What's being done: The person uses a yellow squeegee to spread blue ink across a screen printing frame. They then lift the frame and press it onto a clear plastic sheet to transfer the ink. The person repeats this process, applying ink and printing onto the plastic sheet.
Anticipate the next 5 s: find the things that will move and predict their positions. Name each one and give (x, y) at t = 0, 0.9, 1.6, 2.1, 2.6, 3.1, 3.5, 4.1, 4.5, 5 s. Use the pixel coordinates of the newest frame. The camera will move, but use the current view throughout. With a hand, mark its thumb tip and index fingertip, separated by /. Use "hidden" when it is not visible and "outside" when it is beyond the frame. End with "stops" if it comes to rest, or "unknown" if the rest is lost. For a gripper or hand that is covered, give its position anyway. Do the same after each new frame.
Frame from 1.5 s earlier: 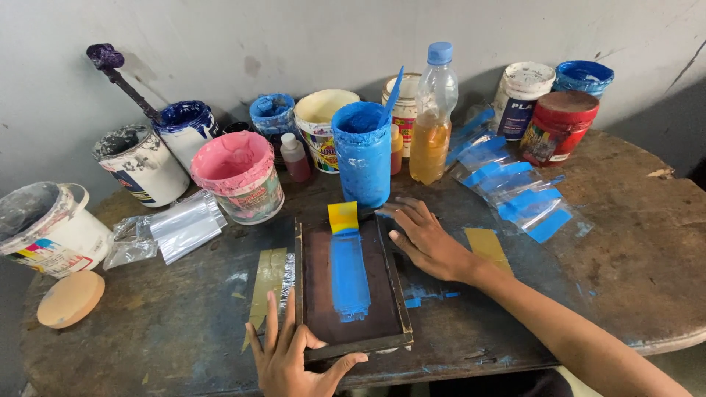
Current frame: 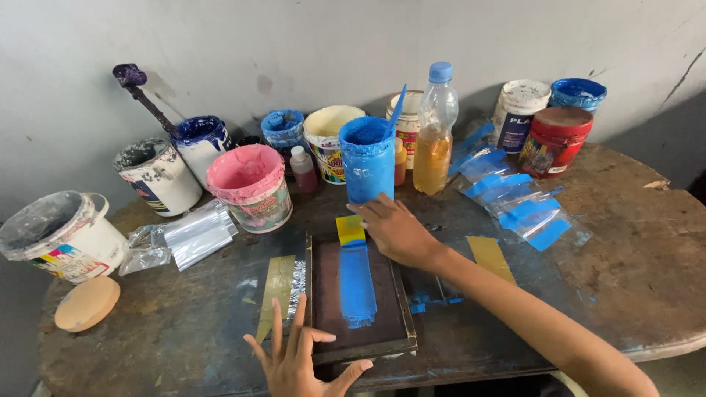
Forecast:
yellow squeegee: (350, 229) (348, 248) (346, 251) (344, 254) (347, 240) (346, 240) (343, 243) (344, 251) (343, 256) (345, 264)
left hand: (370, 357)/(329, 348) (362, 345)/(322, 312) (363, 345)/(318, 311) (363, 347)/(318, 311) (363, 347)/(317, 311) (362, 346)/(317, 311) (364, 348)/(315, 306) (399, 346)/(309, 289) stops
right hand: (366, 224)/(349, 206) (361, 247)/(352, 239) (358, 252)/(349, 243) (359, 253)/(349, 248) (360, 239)/(352, 234) (360, 241)/(353, 235) (358, 243)/(359, 243) (368, 249)/(361, 252) (367, 255)/(360, 258) (369, 260)/(362, 263)

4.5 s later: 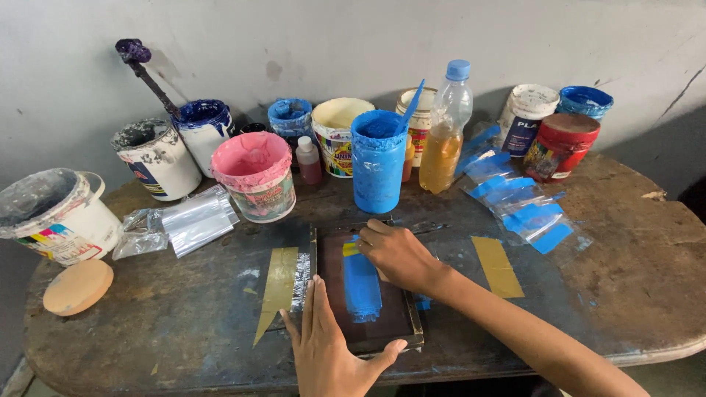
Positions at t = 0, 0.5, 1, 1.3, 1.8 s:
yellow squeegee: (352, 249) (353, 257) (353, 274) (354, 295) (355, 311)
right hand: (375, 249)/(368, 252) (376, 255)/(370, 257) (382, 270)/(374, 276) (388, 288)/(376, 296) (389, 304)/(379, 310)

